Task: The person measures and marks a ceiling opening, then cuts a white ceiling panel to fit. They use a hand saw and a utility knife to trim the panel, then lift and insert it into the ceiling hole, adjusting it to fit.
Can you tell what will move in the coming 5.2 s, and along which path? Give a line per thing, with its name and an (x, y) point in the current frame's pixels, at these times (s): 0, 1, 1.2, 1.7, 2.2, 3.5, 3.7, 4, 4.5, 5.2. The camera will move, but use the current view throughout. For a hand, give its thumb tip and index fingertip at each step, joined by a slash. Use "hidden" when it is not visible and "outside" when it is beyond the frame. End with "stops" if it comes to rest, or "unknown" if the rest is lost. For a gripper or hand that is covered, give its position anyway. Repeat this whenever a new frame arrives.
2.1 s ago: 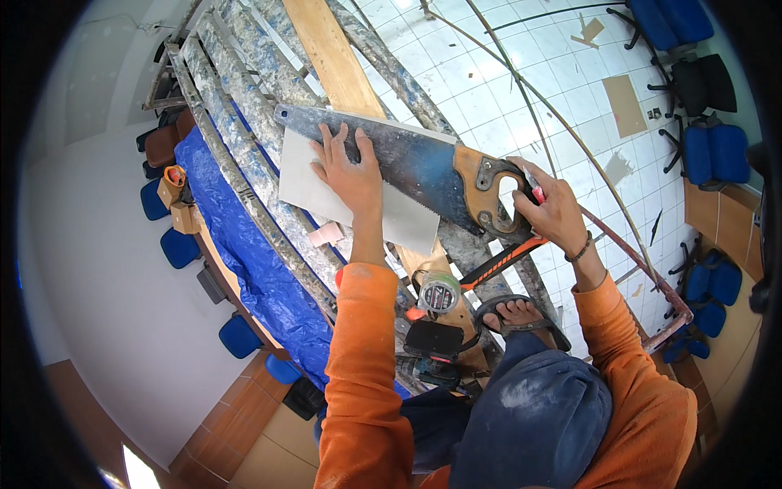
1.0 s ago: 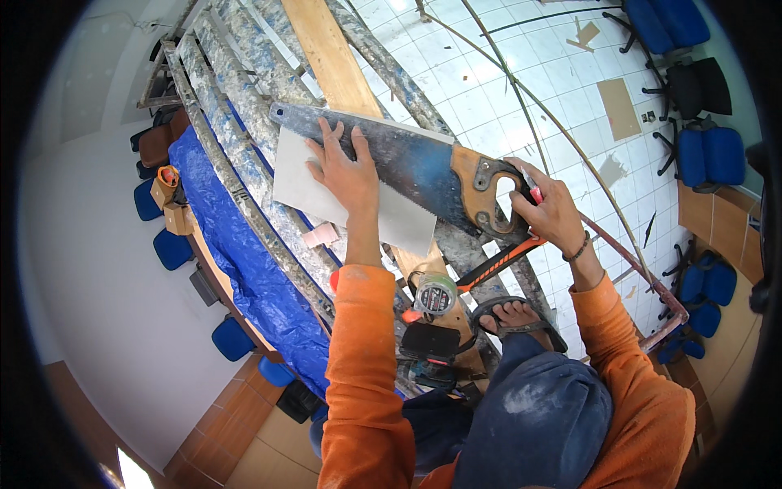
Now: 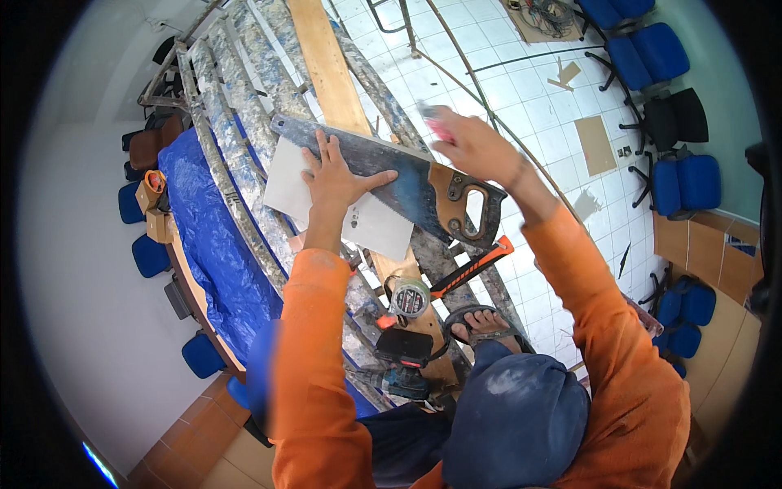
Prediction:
red utility knife: (439, 126) (313, 112) (310, 114) hidden hidden (329, 118) (335, 120) (345, 123) (362, 130) (392, 142)
right hand: (433, 147)/(430, 118) (323, 125)/(322, 115) (321, 125)/(319, 116) (312, 126)/(313, 119) (323, 126)/(317, 113) (346, 128)/(324, 111) (358, 130)/(333, 111) (366, 133)/(338, 114) (384, 141)/(355, 118) (415, 150)/(389, 127)

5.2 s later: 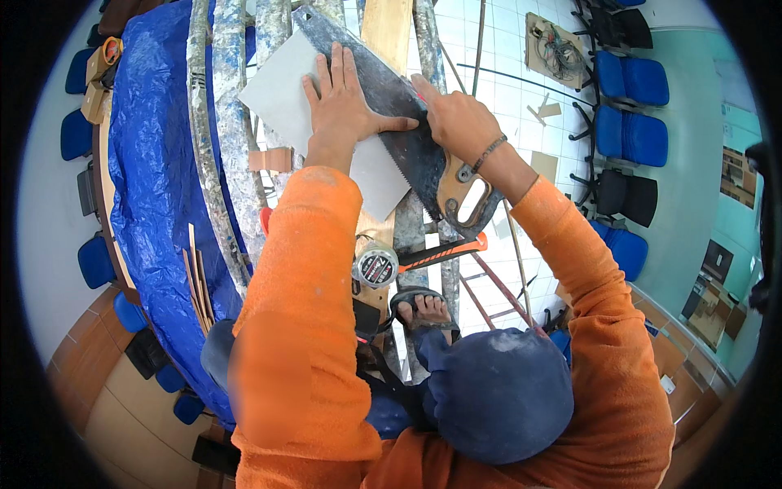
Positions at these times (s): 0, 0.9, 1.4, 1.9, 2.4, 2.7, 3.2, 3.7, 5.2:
hand saw with wooden handle: (406, 134) hidden hidden (407, 131) (403, 139) (401, 137) (407, 131) (410, 132) (426, 60)
red utility knife: (418, 94) (459, 130) (466, 138) (466, 121) (380, 56) (385, 61) (440, 111) (469, 131) (504, 137)
right hand: (438, 114)/(423, 79) (485, 159)/(467, 120) (494, 163)/(475, 131) (484, 128)/(467, 112) (390, 69)/(381, 41) (400, 76)/(386, 48) (463, 130)/(441, 97) (488, 142)/(472, 130) (482, 160)/(480, 139)

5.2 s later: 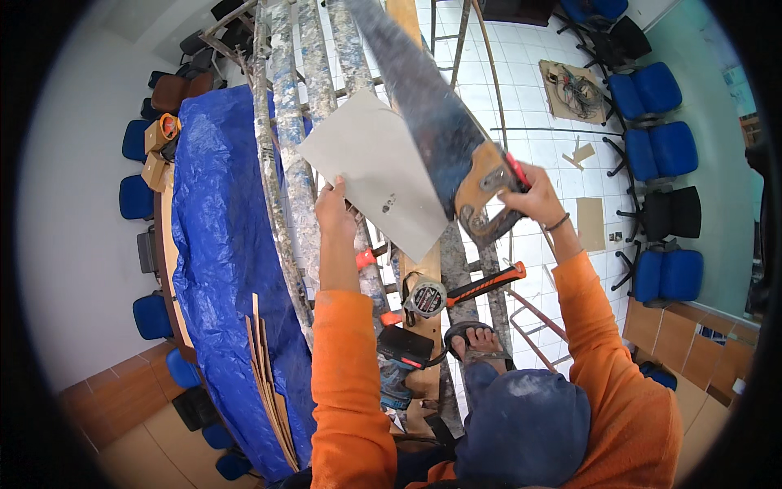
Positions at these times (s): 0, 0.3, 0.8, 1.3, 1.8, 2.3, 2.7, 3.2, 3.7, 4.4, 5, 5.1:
hand saw with wooden handle: (440, 122) (443, 104) (406, 144) (400, 166) stops
white ceiling panel: (379, 171) (351, 190) (280, 265) (280, 302) (288, 334) (278, 329) (257, 323) (286, 343) (289, 358) (283, 402) (274, 363) (276, 360)
red utility knife: (517, 171) (511, 136) (466, 146) (401, 222) (358, 318) (346, 279) (350, 254) (330, 277) (334, 270) (354, 309) (338, 311) (359, 277)
left hand: (337, 177)/(340, 175) (300, 209)/(307, 203) (238, 303)/(247, 294) (233, 331)/(240, 317) (240, 332)/(249, 311) (236, 339)/(242, 318) (223, 359)/(227, 335) (221, 342)/(178, 339) (214, 338)/(204, 320) (256, 386)/(247, 372) (244, 344)/(229, 323) (240, 333)/(224, 309)
right hand: (503, 195)/(499, 178) (495, 151)/(492, 143) (462, 168)/(466, 149) (387, 242)/(396, 241) (339, 347)/(362, 339) (334, 310)/(337, 300) (335, 277)/(334, 270) (312, 306)/(327, 302) (317, 290)/(334, 286) (354, 333)/(361, 309) (356, 335)/(354, 316) (364, 307)/(356, 290)

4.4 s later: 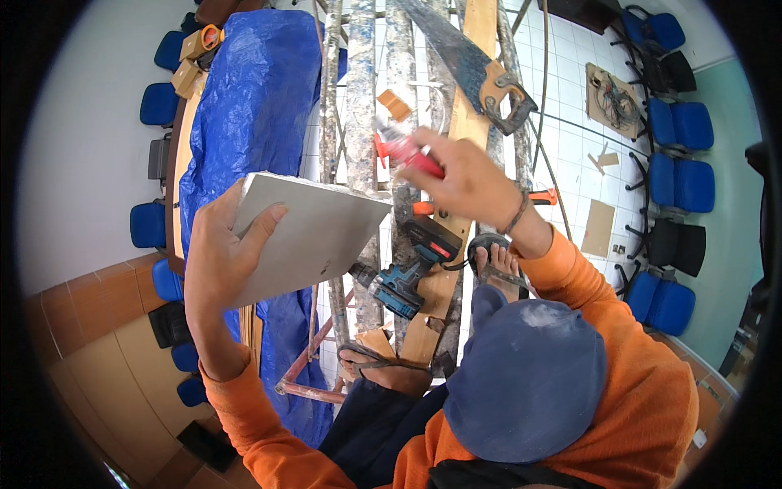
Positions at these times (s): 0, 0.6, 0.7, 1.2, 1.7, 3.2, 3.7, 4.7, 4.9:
white ceiling panel: (305, 232) (318, 165) (321, 162) (310, 203) (318, 199) (318, 191) (317, 191) (317, 186) (317, 184)
red utility knife: (412, 154) (408, 132) (436, 106) (392, 160) (341, 166) (353, 169) stops
left hand: (278, 208)/(271, 196) (295, 137)/(280, 123) (297, 123)/(282, 108) (284, 176)/(267, 161) (308, 169)/(290, 151) (302, 166)/(286, 145) (300, 162)/(282, 140) stops
right hand: (406, 176)/(416, 159) (422, 155)/(417, 149) (437, 130)/(425, 127) (401, 188)/(393, 151) (370, 208)/(358, 160) (370, 203)/(369, 174) (377, 205)/(373, 174) (380, 204)/(378, 177) (377, 201)/(377, 182)

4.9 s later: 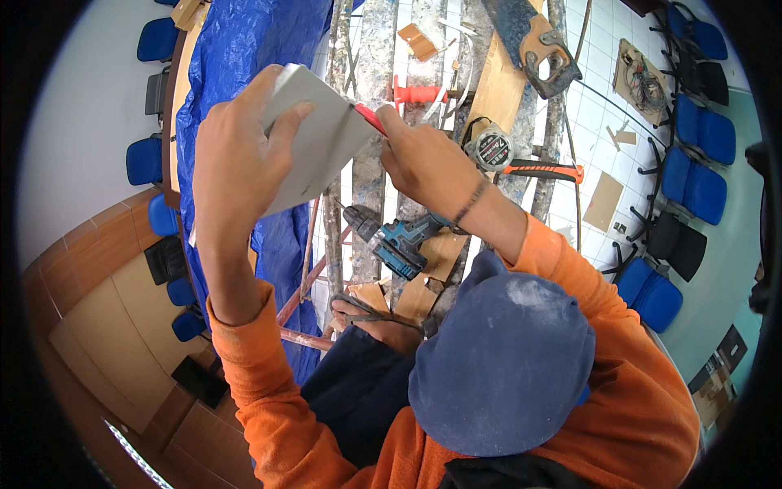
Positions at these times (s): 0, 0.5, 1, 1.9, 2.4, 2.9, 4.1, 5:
white ceiling panel: (318, 134) (313, 144) (319, 145) (315, 150) (310, 143) (310, 143) (235, 219) (210, 227)
red utility knife: (369, 116) (365, 117) (375, 120) (372, 134) (367, 124) (382, 126) (364, 54) (340, 166)
left hand: (297, 104)/(283, 79) (294, 108)/(274, 84) (287, 104)/(276, 91) (282, 119)/(257, 96) (280, 107)/(255, 83) (279, 105)/(254, 78) (135, 255)/(120, 230) (159, 264)/(141, 242)
right hand: (388, 153)/(390, 130) (386, 156)/(388, 130) (396, 161)/(398, 130) (397, 169)/(393, 144) (390, 156)/(387, 132) (402, 153)/(398, 134) (339, 108)/(345, 108) (358, 183)/(353, 162)

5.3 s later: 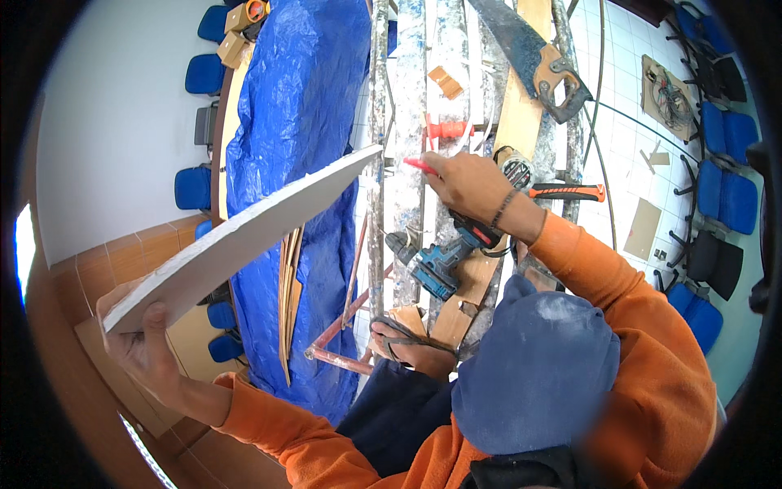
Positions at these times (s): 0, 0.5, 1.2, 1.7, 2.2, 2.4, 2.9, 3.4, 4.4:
white ceiling panel: (244, 240) (233, 246) (236, 239) (170, 265) hidden hidden hidden hidden hidden
red utility knife: (419, 165) (360, 182) (357, 172) (381, 67) hidden hidden hidden hidden hidden
left hand: (160, 293)/(143, 277) (142, 314)/(125, 299) (145, 297)/(130, 284) (76, 342)/(63, 320) unknown
right hand: (427, 171)/(429, 163) (391, 204)/(383, 173) (386, 192)/(381, 169) (363, 106)/(363, 89) unknown

